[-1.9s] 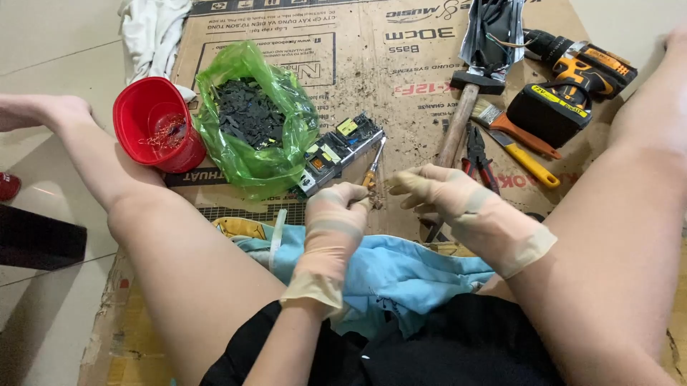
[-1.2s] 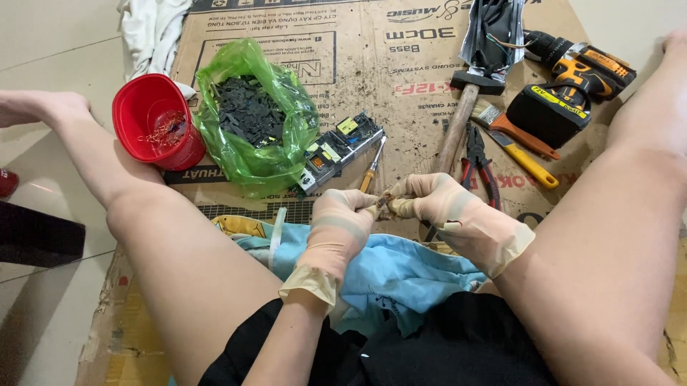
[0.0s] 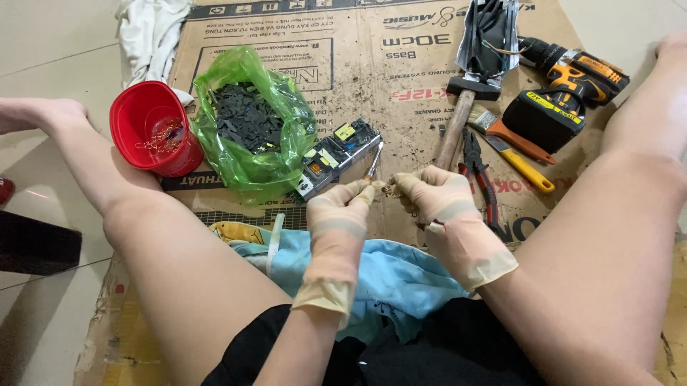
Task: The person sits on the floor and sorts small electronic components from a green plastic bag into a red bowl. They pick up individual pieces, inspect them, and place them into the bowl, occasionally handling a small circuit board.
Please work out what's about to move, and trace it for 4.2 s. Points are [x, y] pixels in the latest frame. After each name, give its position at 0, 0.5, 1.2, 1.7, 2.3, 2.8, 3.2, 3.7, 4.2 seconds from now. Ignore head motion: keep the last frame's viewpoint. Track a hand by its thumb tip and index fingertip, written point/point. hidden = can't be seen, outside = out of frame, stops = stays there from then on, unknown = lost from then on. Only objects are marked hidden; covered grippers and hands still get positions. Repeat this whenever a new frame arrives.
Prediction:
red plastic bowl: [155, 128] [155, 128] [155, 128] [155, 128] [155, 128] [155, 128] [155, 128] [155, 128] [123, 150]
small copper wire coil: [388, 190] [399, 190] [395, 195] [399, 194] [383, 184] [363, 224] [320, 209] [272, 214] [237, 205]
left hand: [377, 186]/[368, 182] [381, 201]/[390, 202] [364, 233]/[371, 233] [382, 200]/[388, 187] [395, 200]/[393, 178] [371, 209]/[373, 198] [315, 187]/[314, 186] [180, 167]/[196, 149] outside
right hand: [398, 182]/[405, 189] [408, 169]/[413, 181] [395, 193]/[406, 203] [394, 197]/[406, 195] [395, 196]/[406, 197] [413, 175]/[416, 178] [371, 184]/[375, 186] [218, 147]/[216, 142] [170, 173]/[194, 169]

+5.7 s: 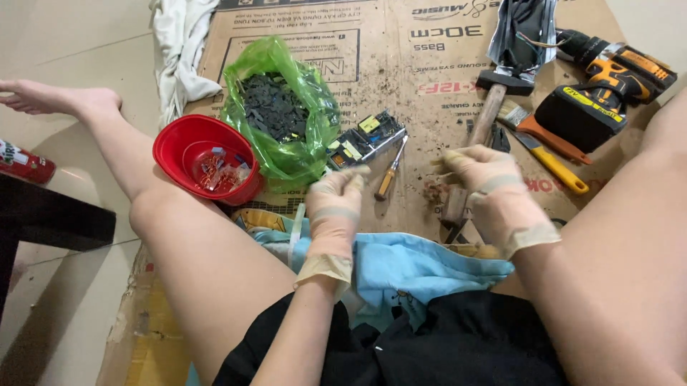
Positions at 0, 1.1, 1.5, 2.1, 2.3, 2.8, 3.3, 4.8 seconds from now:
small copper wire coil: hidden [407, 163] [404, 163] [406, 172] [413, 171] [408, 171] [411, 176] hidden
left hand: [359, 184]/[366, 175] [420, 175]/[405, 166] [399, 164]/[401, 169] [389, 181]/[398, 176] [393, 183]/[405, 178] [389, 184]/[400, 180] [396, 194]/[400, 183] [369, 189]/[371, 189]
right hand: [446, 153]/[448, 154] [414, 139]/[421, 153] [411, 146]/[418, 150] [423, 179]/[412, 175] [403, 188]/[410, 173] [396, 189]/[405, 176] [411, 190]/[418, 176] [440, 142]/[441, 143]

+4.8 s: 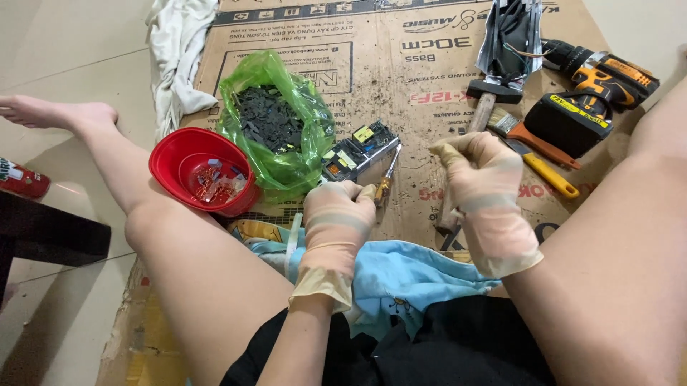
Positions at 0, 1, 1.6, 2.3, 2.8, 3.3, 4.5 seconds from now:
small copper wire coil: hidden hidden hidden hidden hidden [390, 161] [384, 174]
left hand: [366, 193]/[369, 193] [380, 183]/[383, 179] [322, 203]/[328, 200] [309, 210]/[314, 207] [381, 196]/[383, 179] [388, 178]/[389, 173] [385, 200]/[391, 189]
right hand: [437, 146]/[437, 147] [476, 123]/[483, 122] [502, 118]/[506, 118] [494, 123]/[493, 123] [482, 134]/[478, 135] [387, 149]/[391, 145] [389, 137]/[392, 143]

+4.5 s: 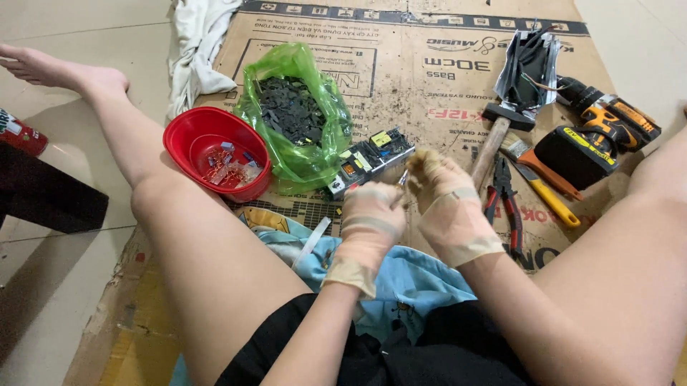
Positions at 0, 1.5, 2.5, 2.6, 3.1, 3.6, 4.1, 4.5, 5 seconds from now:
left hand: [400, 206]/[406, 196] [280, 176]/[287, 172] [295, 156]/[297, 149] [313, 161]/[319, 156] [313, 171]/[310, 165] [311, 174]/[308, 168] [312, 178]/[307, 171] [304, 178]/[297, 170] [294, 176]/[291, 167]
right hand: [419, 145]/[419, 152] [329, 218]/[332, 210] [380, 190]/[384, 182] [378, 205]/[380, 199] [369, 195]/[370, 198] [389, 146]/[390, 143] [478, 151]/[474, 155] [470, 156]/[474, 164] [303, 118]/[305, 109]

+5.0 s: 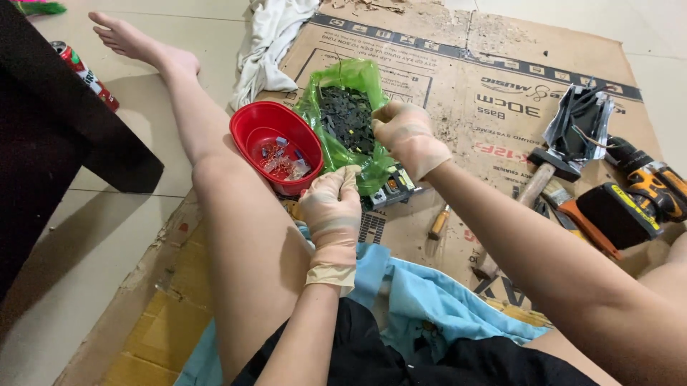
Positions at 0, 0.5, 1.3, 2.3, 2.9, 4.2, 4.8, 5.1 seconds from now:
small copper wire coil: hidden hidden [492, 182] [406, 164] [419, 157] [379, 120] [369, 127] [361, 119]
left hand: [352, 175]/[350, 166] [475, 174]/[468, 150] [485, 190]/[481, 197] [402, 154]/[395, 166] [409, 162]/[410, 158] [359, 104]/[368, 117] [365, 126]/[357, 131] [349, 107]/[352, 119]
right hand: [370, 123]/[373, 114] [427, 167]/[418, 159] [515, 163]/[484, 164] [414, 157]/[417, 164] [435, 153]/[431, 163] [382, 119]/[387, 121] [396, 106]/[383, 113] [387, 119]/[386, 125]

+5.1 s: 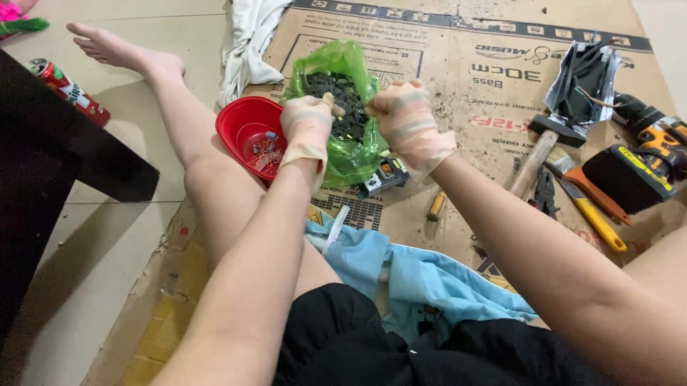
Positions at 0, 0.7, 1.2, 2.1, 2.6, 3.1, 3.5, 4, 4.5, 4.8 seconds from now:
small copper wire coil: [340, 109] [340, 115] [339, 100] [337, 98] [349, 117] [335, 102] [326, 100] [351, 102] stops
left hand: [328, 98]/[333, 109] [336, 114]/[334, 112] [314, 93]/[332, 104] [337, 97]/[330, 98] [341, 103]/[347, 115] [336, 106]/[329, 107] [315, 91]/[328, 103] [353, 101]/[349, 104] [348, 108]/[347, 105] [345, 107]/[349, 105]
right hand: [367, 107]/[365, 114] [368, 96]/[371, 102] [369, 107]/[364, 106] [379, 102]/[381, 99] [398, 110]/[392, 106] [392, 93]/[386, 98] [367, 113]/[367, 110] [408, 98]/[407, 93] [396, 129]/[383, 113] [369, 121]/[363, 114]

